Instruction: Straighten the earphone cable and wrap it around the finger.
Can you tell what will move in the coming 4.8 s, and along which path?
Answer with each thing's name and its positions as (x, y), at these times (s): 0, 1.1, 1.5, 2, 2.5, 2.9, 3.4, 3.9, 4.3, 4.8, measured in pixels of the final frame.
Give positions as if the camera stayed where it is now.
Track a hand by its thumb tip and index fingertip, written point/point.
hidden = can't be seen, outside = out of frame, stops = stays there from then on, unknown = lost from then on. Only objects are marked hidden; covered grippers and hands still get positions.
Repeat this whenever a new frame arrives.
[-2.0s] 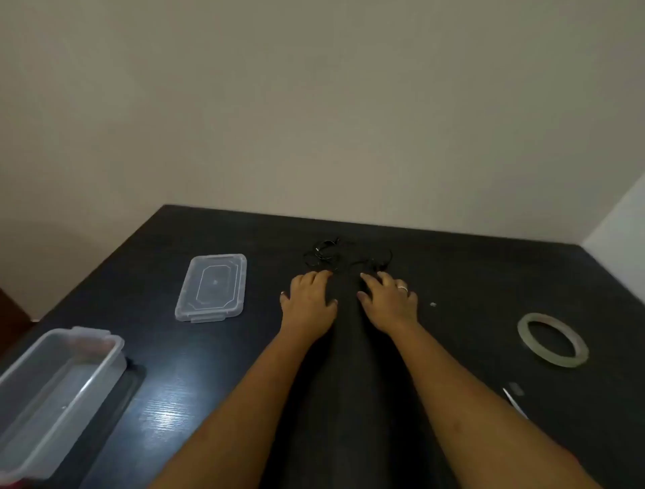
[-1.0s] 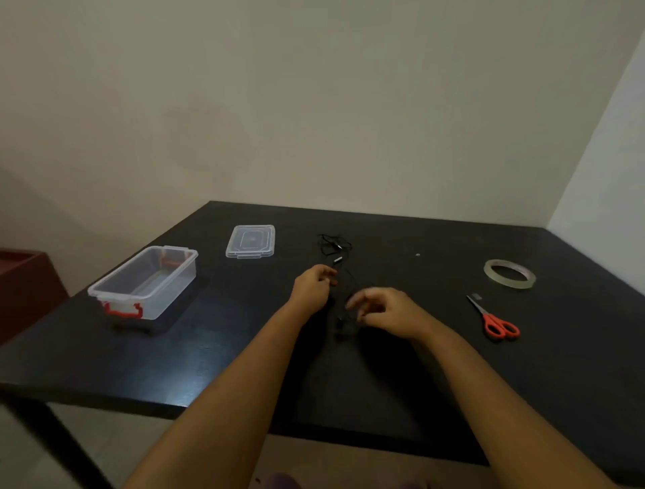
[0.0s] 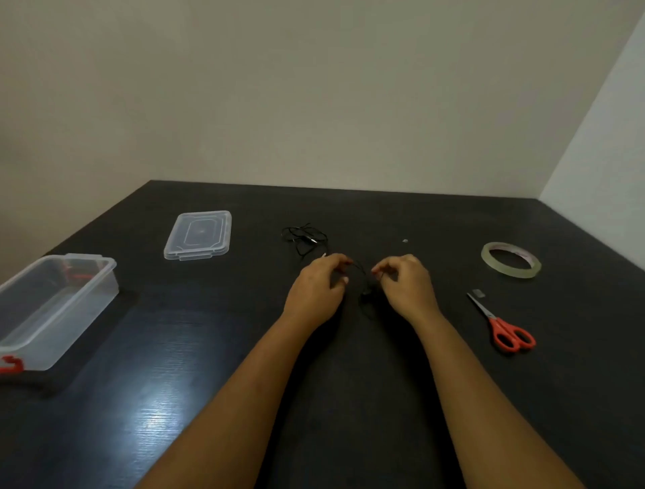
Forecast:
black wired earphones: (338, 257) (327, 264) (336, 268) (351, 248) (341, 251) (349, 238) (356, 259) (372, 264) (356, 260) (380, 252)
left hand: (343, 277)/(351, 256) (284, 237)/(301, 228) (327, 242)/(338, 232) (345, 253)/(352, 255) (282, 232)/(282, 232) (271, 224)/(267, 231) (353, 254)/(367, 254) (340, 258)/(346, 260) (340, 256)/(345, 252) (327, 256)/(330, 254)
right hand: (380, 271)/(370, 266) (392, 264)/(385, 254) (344, 270)/(341, 256) (376, 241)/(364, 244) (398, 253)/(395, 272) (432, 243)/(419, 247) (344, 257)/(341, 249) (431, 244)/(418, 246) (366, 264)/(385, 220) (437, 227)/(424, 228)

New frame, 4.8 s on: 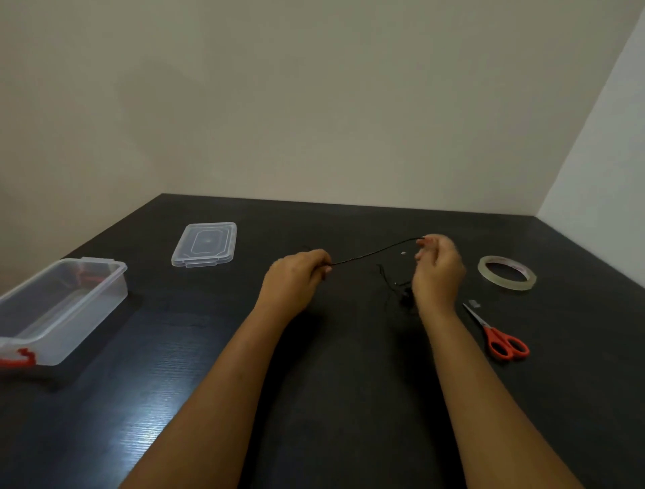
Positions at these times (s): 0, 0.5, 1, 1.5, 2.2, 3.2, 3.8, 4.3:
black wired earphones: (378, 260) (352, 282) (364, 252) (352, 288) (376, 287) (378, 276) (387, 301) (373, 279)
left hand: (328, 264)/(330, 262) (329, 259)/(336, 256) (299, 251)/(305, 251) (280, 248)/(295, 237) (298, 251)/(316, 250) (332, 284)/(340, 229) (380, 336)/(370, 302) (312, 249)/(317, 242)
right hand: (433, 237)/(421, 239) (328, 266)/(326, 258) (432, 249)/(421, 246) (413, 267)/(411, 254) (373, 251)/(371, 268) (391, 251)/(379, 257) (402, 267)/(391, 253) (397, 289)/(390, 239)

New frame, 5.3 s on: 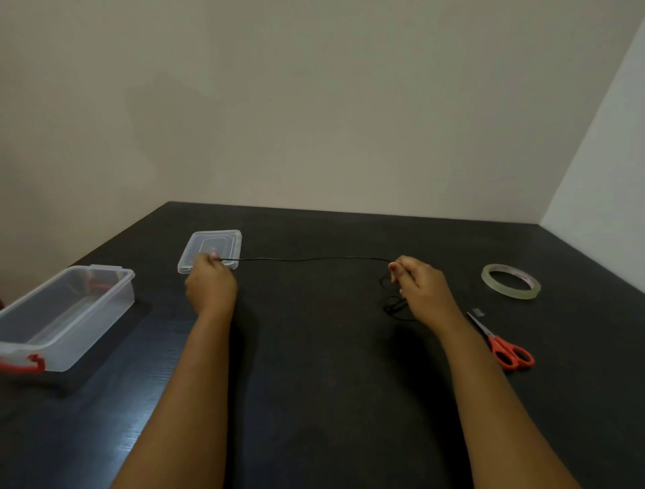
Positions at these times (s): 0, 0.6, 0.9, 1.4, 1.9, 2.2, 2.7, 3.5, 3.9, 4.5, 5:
black wired earphones: (368, 268) (366, 309) (332, 272) (382, 294) (371, 297) (341, 256) (311, 271) (367, 305) (354, 307) (330, 299) (342, 302)
left hand: (209, 255)/(218, 265) (355, 269)/(350, 275) (258, 234)/(269, 245) (236, 253)/(224, 248) (372, 280)/(373, 278) (282, 237)/(286, 242) (213, 261)/(219, 255) (364, 259)/(367, 256) (361, 284)/(357, 293) (325, 252)/(326, 249) (304, 264)/(310, 268)
right hand: (391, 262)/(394, 284) (361, 272)/(363, 284) (391, 265)/(390, 267) (399, 266)/(388, 268) (385, 267)/(372, 272) (400, 267)/(392, 267) (387, 282)/(389, 281) (408, 252)/(390, 230) (408, 277)/(399, 259) (328, 285)/(326, 268) (418, 267)/(417, 252)

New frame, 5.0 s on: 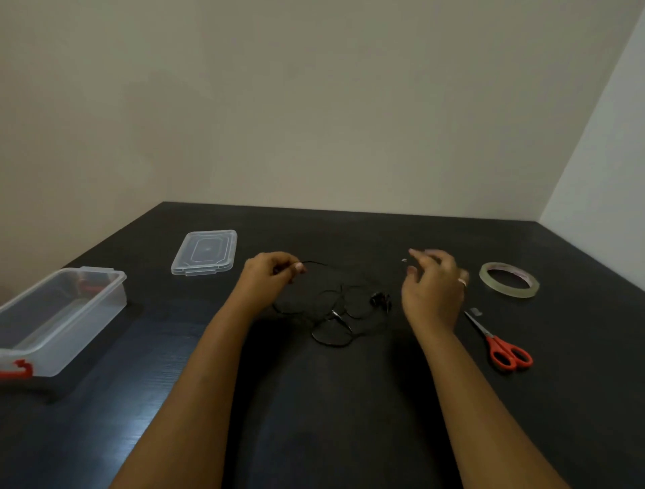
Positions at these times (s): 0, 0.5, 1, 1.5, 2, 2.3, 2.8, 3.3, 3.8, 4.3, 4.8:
black wired earphones: (338, 302) (353, 299) (353, 297) (345, 311) (364, 299) (350, 312) (355, 302) (339, 312) (348, 298) (346, 298) (342, 292)
left hand: (299, 264)/(305, 268) (329, 260)/(329, 274) (319, 253)/(317, 269) (340, 264)/(334, 272) (299, 255)/(297, 262) (308, 268)/(305, 276) (323, 282)/(320, 270) (307, 287)/(319, 265) (316, 283)/(301, 265) (328, 253)/(333, 254) (262, 232)/(288, 240)
right hand: (415, 266)/(414, 251) (401, 255)/(388, 251) (423, 257)/(418, 247) (380, 255)/(370, 258) (444, 246)/(433, 247) (378, 271)/(377, 244) (330, 332)/(330, 321) (345, 319)/(345, 302) (353, 274)/(369, 256) (351, 261)/(360, 259) (411, 258)/(409, 263)

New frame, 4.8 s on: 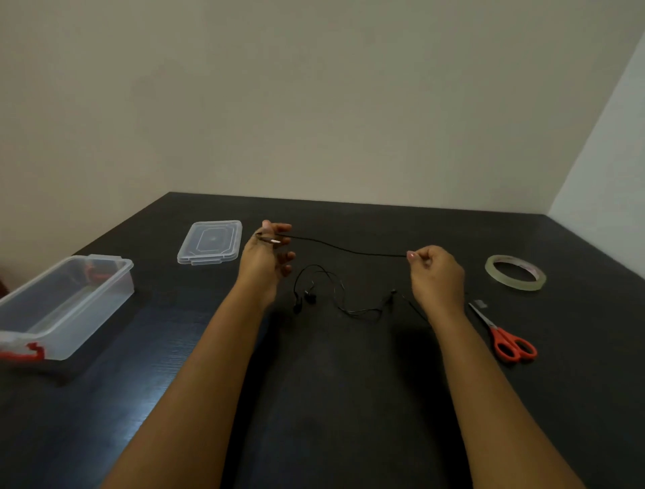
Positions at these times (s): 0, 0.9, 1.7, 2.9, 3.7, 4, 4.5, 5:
black wired earphones: (345, 282) (369, 289) (356, 281) (359, 277) (345, 269) (347, 271) (310, 252) (294, 263)
left hand: (265, 222)/(291, 230) (352, 265)/(360, 279) (356, 262)/(378, 264) (348, 264)/(377, 267) (340, 252)/(346, 219) (338, 258)/(354, 272) (278, 210)/(288, 190) (281, 223)/(259, 202)
right hand: (414, 249)/(412, 254) (381, 250)/(370, 254) (384, 237)/(379, 244) (374, 242)/(376, 249) (369, 244)/(358, 252) (369, 252)/(374, 253) (338, 262)/(329, 265) (317, 289)/(310, 295)

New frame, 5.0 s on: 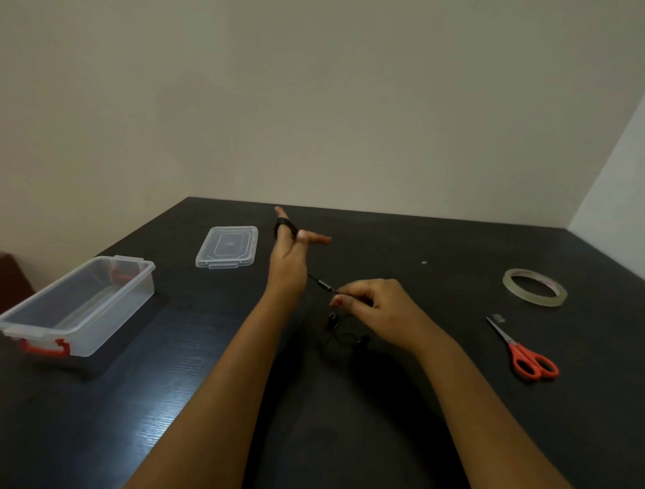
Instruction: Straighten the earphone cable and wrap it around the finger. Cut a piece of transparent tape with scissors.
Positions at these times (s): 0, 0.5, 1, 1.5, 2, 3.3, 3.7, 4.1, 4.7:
black wired earphones: (310, 270) (369, 289) (340, 250) (335, 254) (367, 276) (368, 275) (362, 281) (365, 286) (378, 291)
left hand: (298, 230)/(277, 209) (374, 270)/(399, 284) (337, 225)/(365, 214) (339, 248)/(343, 235) (375, 261)/(399, 274) (351, 244)/(374, 267) (353, 251)/(363, 271) (355, 258)/(359, 271) (364, 264)/(369, 282)
right hand: (333, 297)/(326, 303) (383, 260)/(386, 266) (360, 263)/(350, 279) (360, 268)/(355, 273) (389, 252)/(382, 255) (380, 262)/(368, 262) (375, 268)/(364, 271) (373, 272)/(360, 280) (492, 293)/(482, 283)

